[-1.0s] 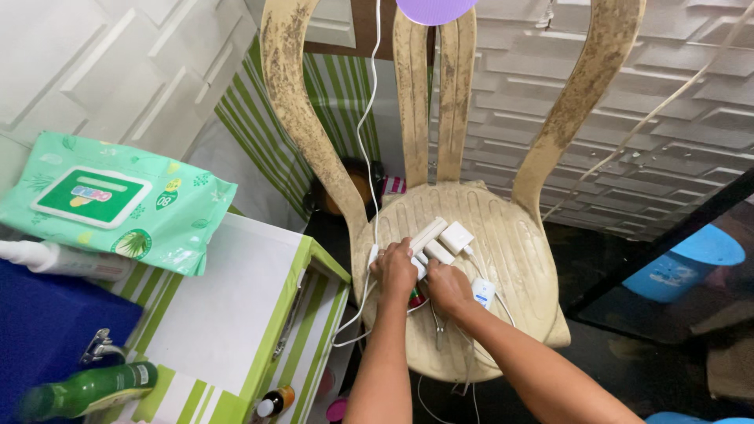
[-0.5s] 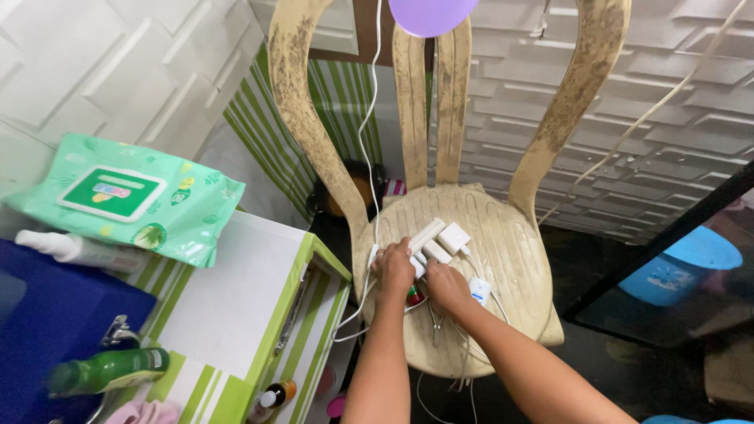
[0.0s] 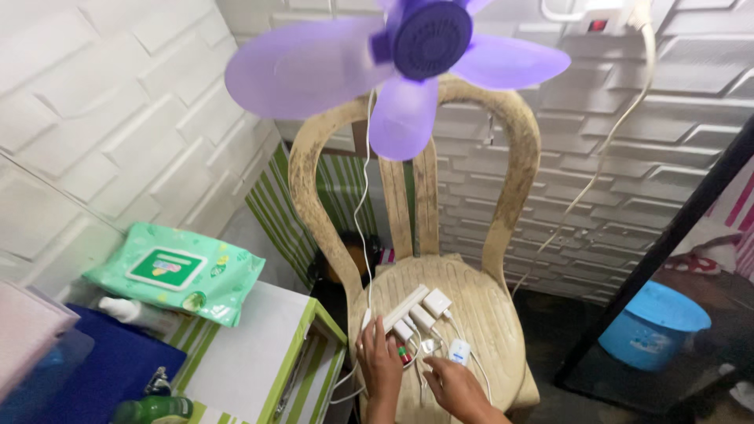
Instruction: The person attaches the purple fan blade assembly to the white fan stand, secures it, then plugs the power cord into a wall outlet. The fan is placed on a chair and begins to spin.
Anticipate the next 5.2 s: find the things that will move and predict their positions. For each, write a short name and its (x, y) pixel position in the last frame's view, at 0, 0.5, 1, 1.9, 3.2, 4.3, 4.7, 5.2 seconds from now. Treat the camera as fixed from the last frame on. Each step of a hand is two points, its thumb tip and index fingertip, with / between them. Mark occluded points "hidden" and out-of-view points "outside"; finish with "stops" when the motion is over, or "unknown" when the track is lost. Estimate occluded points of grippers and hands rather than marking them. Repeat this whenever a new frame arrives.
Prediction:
white fan power cord with inline switch: (366, 318) (366, 318) (364, 322) (368, 325) (382, 409) (403, 417) (394, 410) (398, 410)
left hand: (393, 339)/(380, 318) (395, 384)/(391, 364) (375, 343)/(363, 326) (361, 346)/(361, 336) (382, 415)/(387, 402) outside/(399, 423) outside/(401, 409) outside/(402, 412)
right hand: (425, 373)/(425, 359) (454, 419)/(448, 403) (458, 422)/(451, 407) outside outside outside outside outside/(486, 411)

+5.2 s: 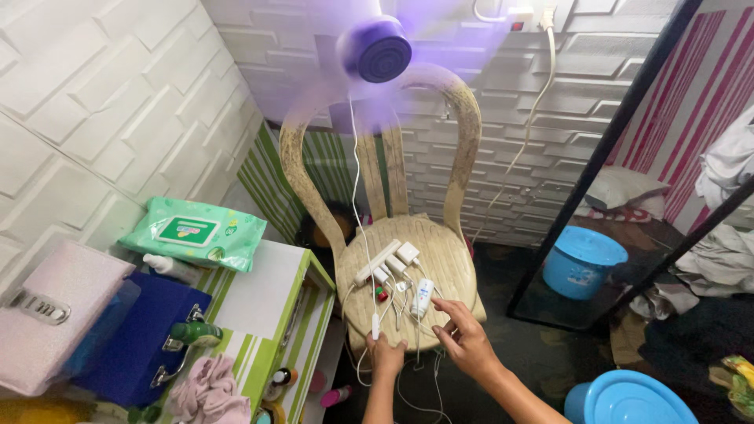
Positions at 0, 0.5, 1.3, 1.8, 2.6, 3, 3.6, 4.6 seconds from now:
white fan power cord with inline switch: (376, 325) (374, 316) (390, 311) (403, 381) hidden hidden hidden outside
left hand: (406, 339)/(381, 330) (408, 336)/(377, 324) (397, 332)/(390, 316) (414, 384)/(422, 396) outside/(478, 391) (493, 395)/(429, 361) (465, 417)/outside unknown
right hand: (436, 329)/(433, 299) (425, 327)/(427, 288) (438, 331)/(448, 280) (509, 362)/(516, 337) (712, 322)/(705, 297) (603, 342)/(609, 283) (491, 373)/(555, 294) (604, 307)/outside

